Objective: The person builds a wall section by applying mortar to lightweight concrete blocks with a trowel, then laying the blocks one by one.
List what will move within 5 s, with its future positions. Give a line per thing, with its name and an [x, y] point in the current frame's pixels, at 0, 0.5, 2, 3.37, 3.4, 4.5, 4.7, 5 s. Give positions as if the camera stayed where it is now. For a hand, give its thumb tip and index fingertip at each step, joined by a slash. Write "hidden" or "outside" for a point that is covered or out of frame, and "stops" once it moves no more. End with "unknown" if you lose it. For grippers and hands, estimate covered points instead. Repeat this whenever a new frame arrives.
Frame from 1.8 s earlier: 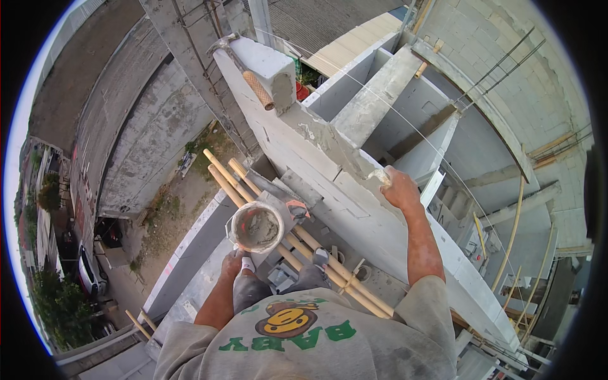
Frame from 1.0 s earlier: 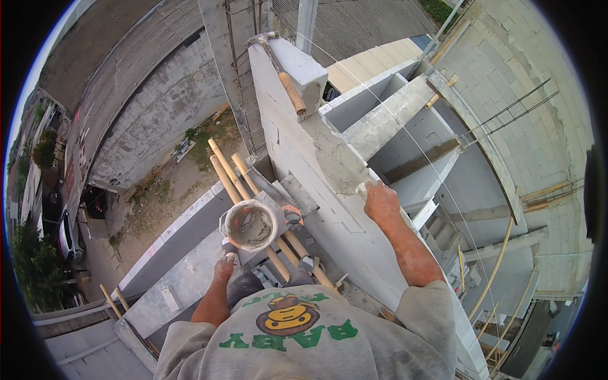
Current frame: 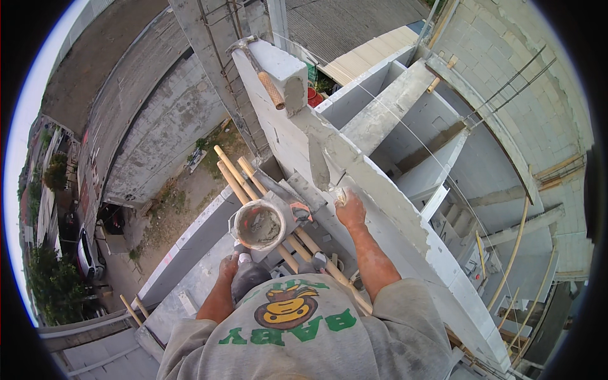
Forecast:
mortar trowel with wooden handle: [325, 173] [380, 224] [419, 263] [415, 260] [414, 260] [426, 265] [416, 258] [392, 291]
left hand: [236, 252]/[236, 259] [282, 233]/[278, 237] [289, 211]/[284, 207] [292, 239]/[287, 239] [289, 239]/[285, 239] [330, 243]/[323, 241] [317, 240]/[311, 237] [304, 229]/[298, 229]
right hand: [338, 202]/[347, 191] [370, 253]/[379, 248] [411, 287]/[421, 290] [398, 279]/[397, 279] [396, 276]/[394, 277] [406, 291]/[418, 290] [396, 288]/[407, 285] [374, 320]/[385, 319]

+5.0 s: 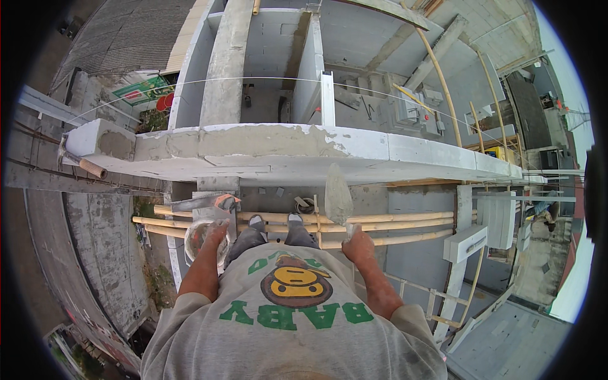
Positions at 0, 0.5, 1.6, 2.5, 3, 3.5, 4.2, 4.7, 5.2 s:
mortar trowel with wooden handle: [339, 204] [326, 165] [179, 170] [167, 191] [167, 148] [170, 160] [259, 166] [313, 159] [324, 170]
left hand: [228, 221]/[225, 223] [222, 215]/[220, 216] [202, 250]/[206, 252] [197, 243]/[202, 246] [196, 244]/[201, 247] [198, 245]/[202, 248] [201, 240]/[203, 241] [211, 222]/[207, 224] [219, 225]/[215, 226]
right hand: [348, 241]/[357, 232] [332, 194]/[341, 188] [202, 191]/[209, 176] [191, 203]/[198, 189] [190, 157]/[193, 146] [194, 173]/[198, 159] [280, 203]/[289, 187] [315, 194]/[327, 185] [327, 212]/[339, 201]

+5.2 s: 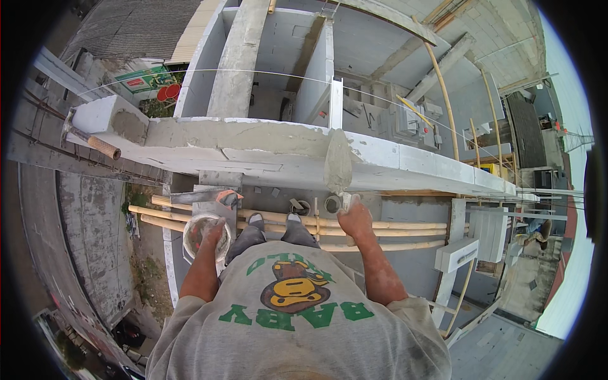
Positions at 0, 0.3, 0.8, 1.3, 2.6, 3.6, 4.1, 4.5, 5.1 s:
mortar trowel with wooden handle: [339, 173] [346, 164] [349, 215] [266, 207] hidden hidden hidden hidden hidden
left hand: [223, 220]/[218, 221] [226, 218]/[222, 220] [236, 218]/[232, 220] [234, 255]/[237, 257] [254, 198]/[249, 196] [393, 205]/[386, 203] [435, 197]/[428, 196] [423, 199]/[416, 199] [468, 209]/[461, 208]
right hand: [340, 214]/[351, 204] [347, 198]/[358, 190] [360, 247]/[367, 237] [292, 220]/[295, 210] [339, 285]/[338, 292] [389, 296]/[384, 297] [409, 300]/[405, 303] [441, 277]/[437, 281] [456, 261]/[456, 268]

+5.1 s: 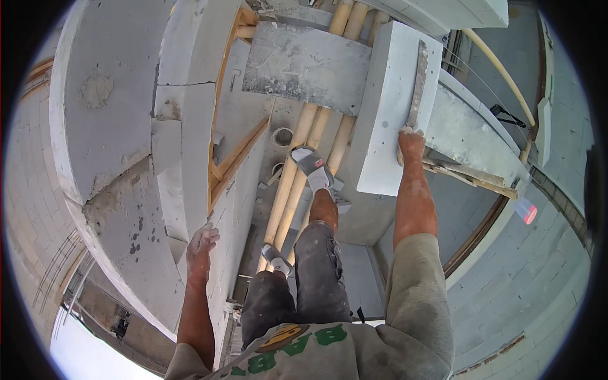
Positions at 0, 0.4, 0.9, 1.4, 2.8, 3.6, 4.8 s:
white lightweight concrete block: [397, 109] [397, 109] [397, 109] [391, 106] [377, 102] [377, 114] [210, 323]
long narrow metal blade with handle: [417, 93] [395, 86] [322, 52] [313, 57] [313, 57] [313, 57] hidden
left hand: [211, 233]/[214, 227] [244, 249]/[245, 248] [261, 209]/[263, 213] [366, 121]/[344, 112] [351, 112]/[336, 118] [250, 285]/[251, 281] [295, 337]/[299, 329]
right hand: [401, 129]/[416, 132] [373, 133]/[382, 134] [313, 85]/[327, 81] [425, 111]/[425, 118] [394, 115]/[403, 106] [397, 151]/[421, 97] [228, 342]/[190, 338]

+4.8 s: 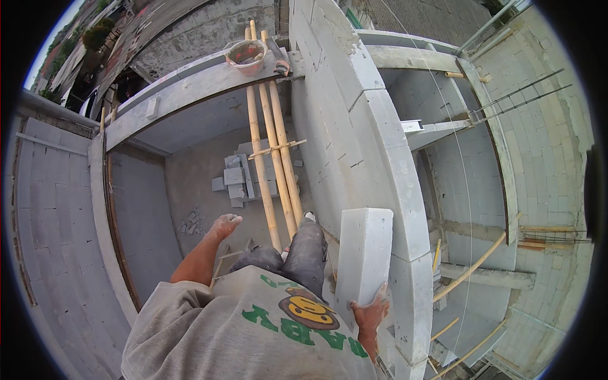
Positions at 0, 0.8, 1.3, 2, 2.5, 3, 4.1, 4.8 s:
white lightweight concrete block: [364, 263] [329, 123] [310, 25] outside outside outside outside outside
left hand: [239, 218]/[237, 219] [239, 108]/[240, 115] [296, 58]/[302, 62] outside/[312, 2] outside/[319, 4] [316, 2]/[316, 6] outside outside
right hand: [353, 306]/[390, 286] [335, 162]/[361, 132] [315, 41]/[341, 24] outside outside outside outside [335, 55]/[357, 58]

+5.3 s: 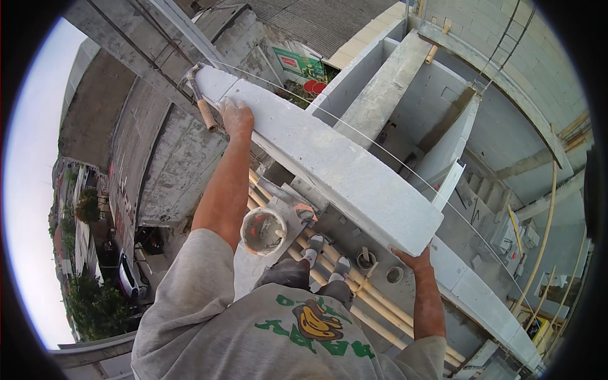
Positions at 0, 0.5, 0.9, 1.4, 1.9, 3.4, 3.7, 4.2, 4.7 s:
white lightweight concrete block: [333, 166] [336, 178] [340, 176] [341, 169] [336, 174] [339, 156] stops
left hand: [240, 101]/[226, 99] [236, 98]/[225, 96] [245, 92]/[226, 89] [251, 95]/[231, 92] [246, 92]/[228, 92] [205, 52]/[205, 51] [212, 47]/[217, 46] [221, 43]/[227, 44] [210, 60]/[211, 66]
right hand: [391, 251]/[402, 231] [393, 246]/[408, 223] [394, 245]/[404, 224] [398, 247]/[403, 236] [394, 250]/[403, 226] [406, 273]/[419, 266] [298, 142]/[309, 133] [238, 40]/[243, 38] [234, 43]/[243, 41]

